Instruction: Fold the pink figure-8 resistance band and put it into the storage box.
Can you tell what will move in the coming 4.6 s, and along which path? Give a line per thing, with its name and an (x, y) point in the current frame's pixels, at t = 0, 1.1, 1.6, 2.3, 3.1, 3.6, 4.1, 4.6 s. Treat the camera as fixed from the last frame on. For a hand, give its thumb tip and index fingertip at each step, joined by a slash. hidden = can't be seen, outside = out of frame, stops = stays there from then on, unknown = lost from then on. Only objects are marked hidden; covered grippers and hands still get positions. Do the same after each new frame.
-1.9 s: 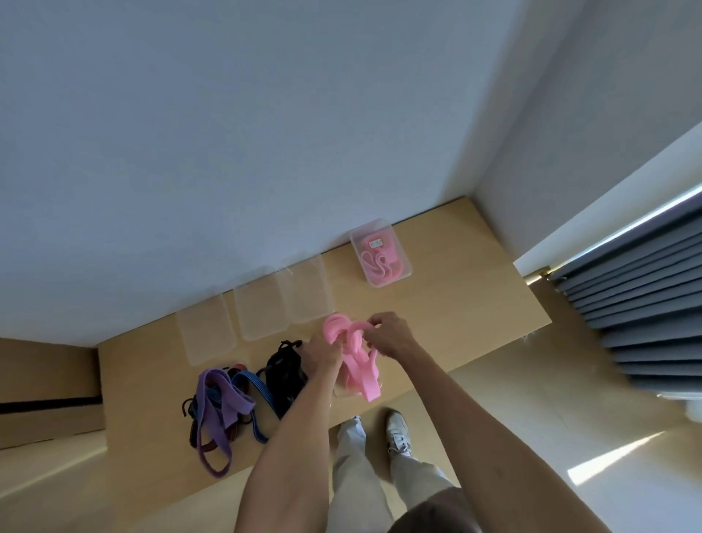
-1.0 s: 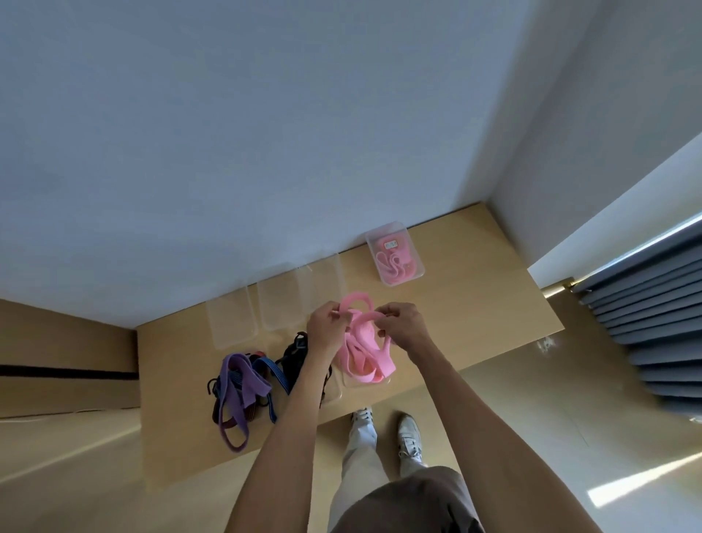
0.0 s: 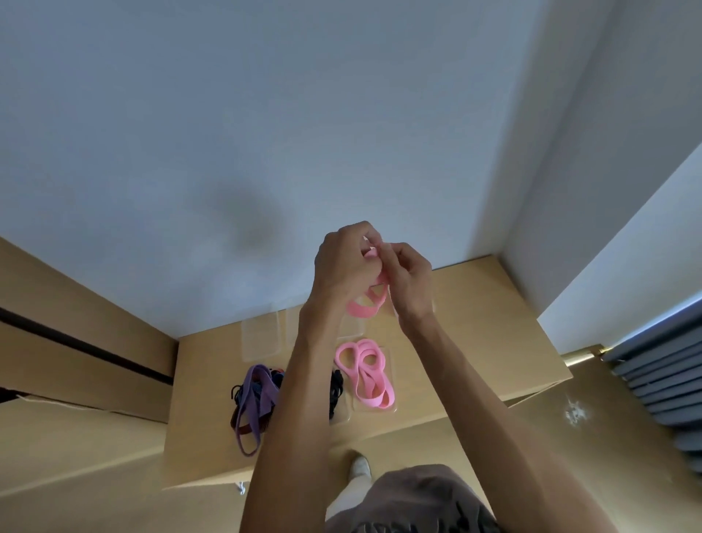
pink figure-8 resistance band: (372, 295) (325, 253) (347, 266) (388, 292) (365, 276) (361, 280) (356, 288) (368, 285)
left hand: (370, 257)/(380, 247) (311, 199)/(315, 191) (309, 213)/(321, 221) (362, 300)/(360, 306) (363, 278)/(366, 283) (353, 276)/(360, 282) (337, 287)/(341, 287) (350, 261)/(358, 267)
right hand: (382, 246)/(373, 260) (349, 307)/(347, 305) (342, 236)/(333, 239) (409, 249)/(394, 244) (377, 265)/(375, 281) (366, 271)/(370, 292) (380, 293)/(371, 288) (378, 280)/(380, 261)

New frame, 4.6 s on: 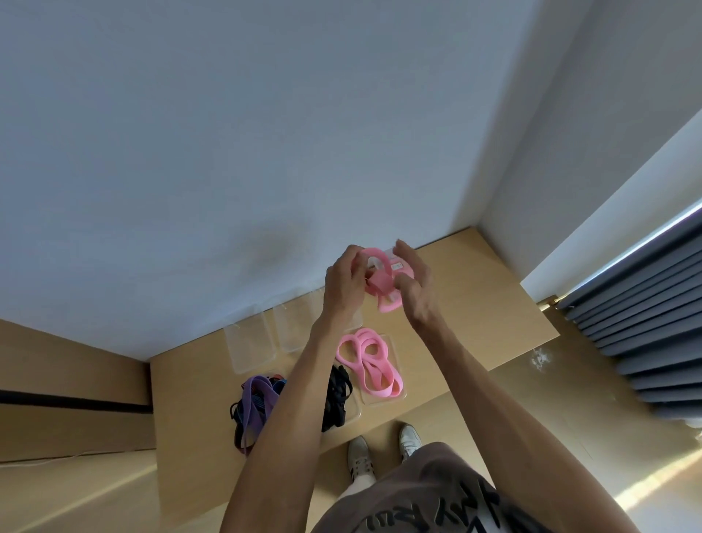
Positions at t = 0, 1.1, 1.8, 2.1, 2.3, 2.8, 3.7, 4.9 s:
pink figure-8 resistance band: (382, 279) (367, 326) (351, 293) stops
pink figure-8 resistance band: (367, 360) (367, 360) (367, 360) (367, 360) (367, 360) (367, 360) (367, 360) (373, 320)
left hand: (358, 254)/(367, 260) (342, 329)/(348, 325) (331, 297)/(334, 295) (334, 309)/(337, 312) (339, 296)/(343, 292) (349, 305)/(352, 298) (341, 306)/(346, 306) (365, 307)/(373, 308)
right hand: (398, 274)/(392, 251) (376, 315)/(379, 320) (352, 286)/(365, 280) (356, 295)/(366, 289) (354, 293)/(361, 286) (368, 298)/(361, 286) (381, 307)/(372, 298) (387, 317)/(383, 309)

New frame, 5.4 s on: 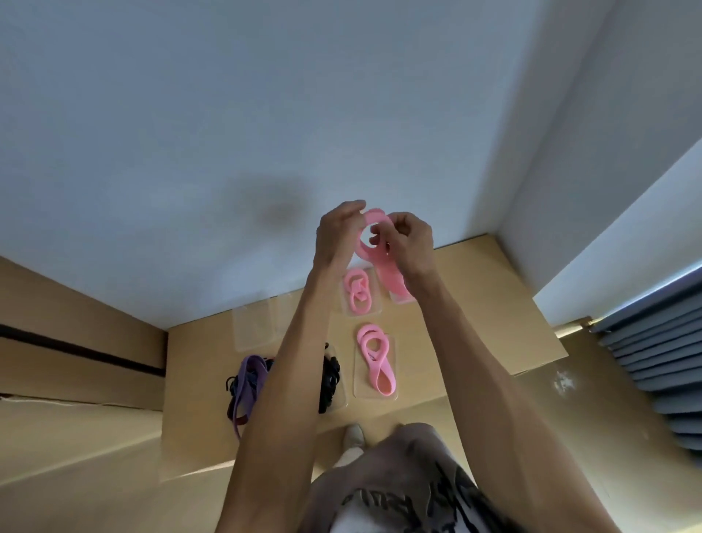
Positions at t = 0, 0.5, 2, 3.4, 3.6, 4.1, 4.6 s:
pink figure-8 resistance band: (380, 253) (392, 273) (353, 270) (384, 314) (388, 314) (388, 299) (373, 271)
left hand: (366, 217)/(372, 212) (371, 244)/(381, 255) (335, 234)/(335, 223) (380, 331)/(381, 328) (378, 317)/(382, 310) (379, 298)/(388, 295) (372, 261)/(378, 255)
right hand: (384, 227)/(381, 233) (411, 252)/(409, 258) (391, 286)/(383, 298) (381, 283)/(373, 289) (409, 296)/(399, 302) (397, 286)/(397, 281) (387, 256)/(388, 270)

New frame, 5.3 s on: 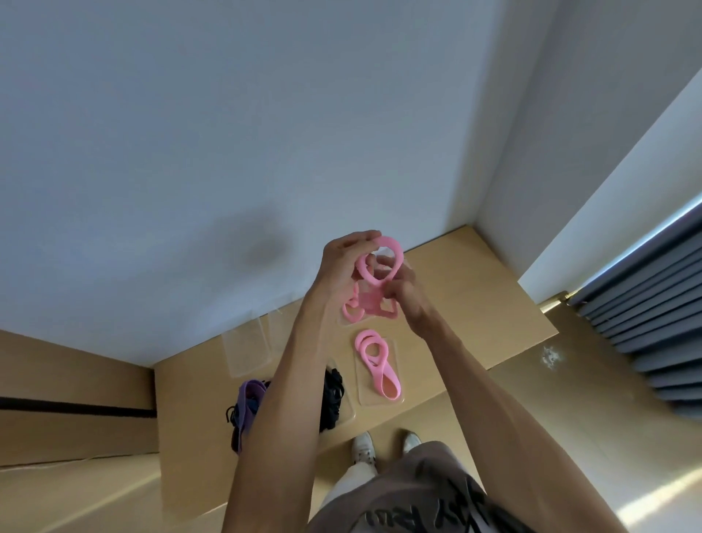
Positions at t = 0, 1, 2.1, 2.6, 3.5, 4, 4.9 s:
pink figure-8 resistance band: (375, 282) (337, 285) (361, 291) (355, 289) (347, 292) stops
left hand: (379, 247)/(379, 240) (325, 245)/(324, 238) (360, 272)/(360, 268) (346, 279)/(348, 275) (339, 286)/(345, 276) (345, 294)/(347, 283) (338, 299)/(343, 288)
right hand: (383, 295)/(370, 268) (331, 303)/(340, 302) (358, 271)/(365, 266) (354, 283)/(367, 276) (350, 291)/(350, 286) (363, 309)/(357, 284) (366, 305)/(359, 283)

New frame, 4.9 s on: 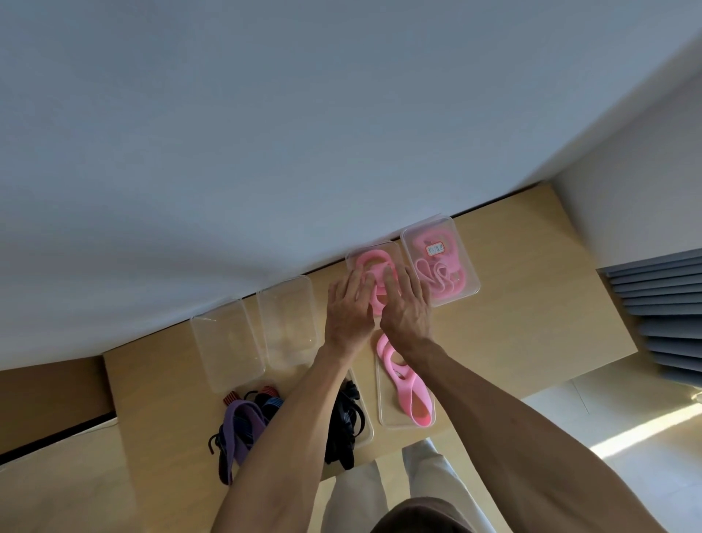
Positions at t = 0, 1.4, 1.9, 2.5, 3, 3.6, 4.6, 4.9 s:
pink figure-8 resistance band: (377, 280) (392, 317) stops
pink figure-8 resistance band: (404, 382) (424, 358) (569, 383) (505, 357) (440, 355) (438, 357) (477, 355) (492, 357)
left hand: (363, 295)/(369, 277) (426, 356)/(404, 358) (550, 324)/(541, 338) (466, 311)/(481, 315) (423, 347)/(454, 348) (444, 326)/(434, 350) (442, 342)/(463, 336) (434, 321)/(450, 334)
right hand: (402, 307)/(392, 272) (441, 355)/(437, 337) (592, 302)/(552, 283) (539, 321)/(522, 317) (479, 320)/(464, 315) (470, 333)/(442, 343) (507, 324)/(482, 353) (505, 333)/(482, 366)

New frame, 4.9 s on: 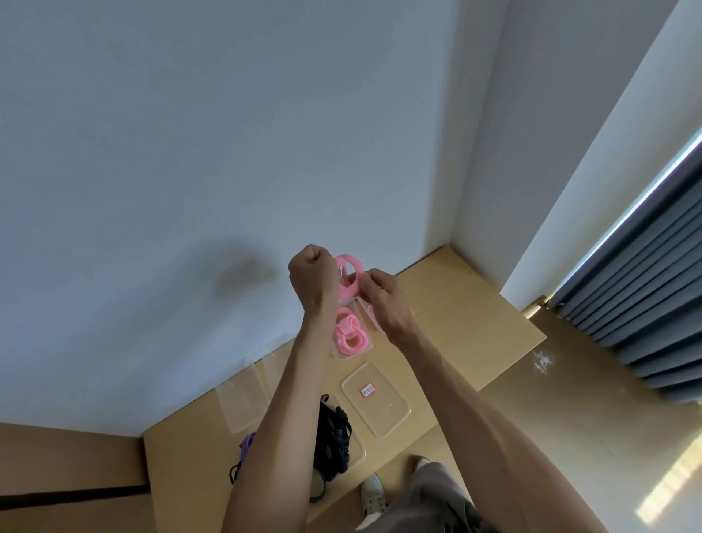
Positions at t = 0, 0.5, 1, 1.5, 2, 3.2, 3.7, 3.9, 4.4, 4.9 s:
pink figure-8 resistance band: (348, 277) (346, 264) (366, 281) (367, 291) (379, 297) (381, 302) (368, 306) (370, 302) (365, 295) (360, 283)
left hand: (322, 268)/(327, 269) (316, 252)/(323, 248) (359, 243)/(374, 237) (335, 296)/(355, 325) (375, 319)/(383, 322) (371, 298)/(386, 318) (367, 299)/(376, 313) (360, 308)/(365, 320) (366, 308)/(375, 303) (360, 279)/(365, 292)
right hand: (362, 277)/(361, 298) (369, 274)/(360, 287) (382, 294)/(386, 262) (368, 251)/(358, 257) (377, 263)/(369, 270) (393, 277)/(381, 271) (380, 294)/(389, 318) (378, 289)/(376, 295) (378, 297)/(361, 291) (357, 280)/(357, 297)

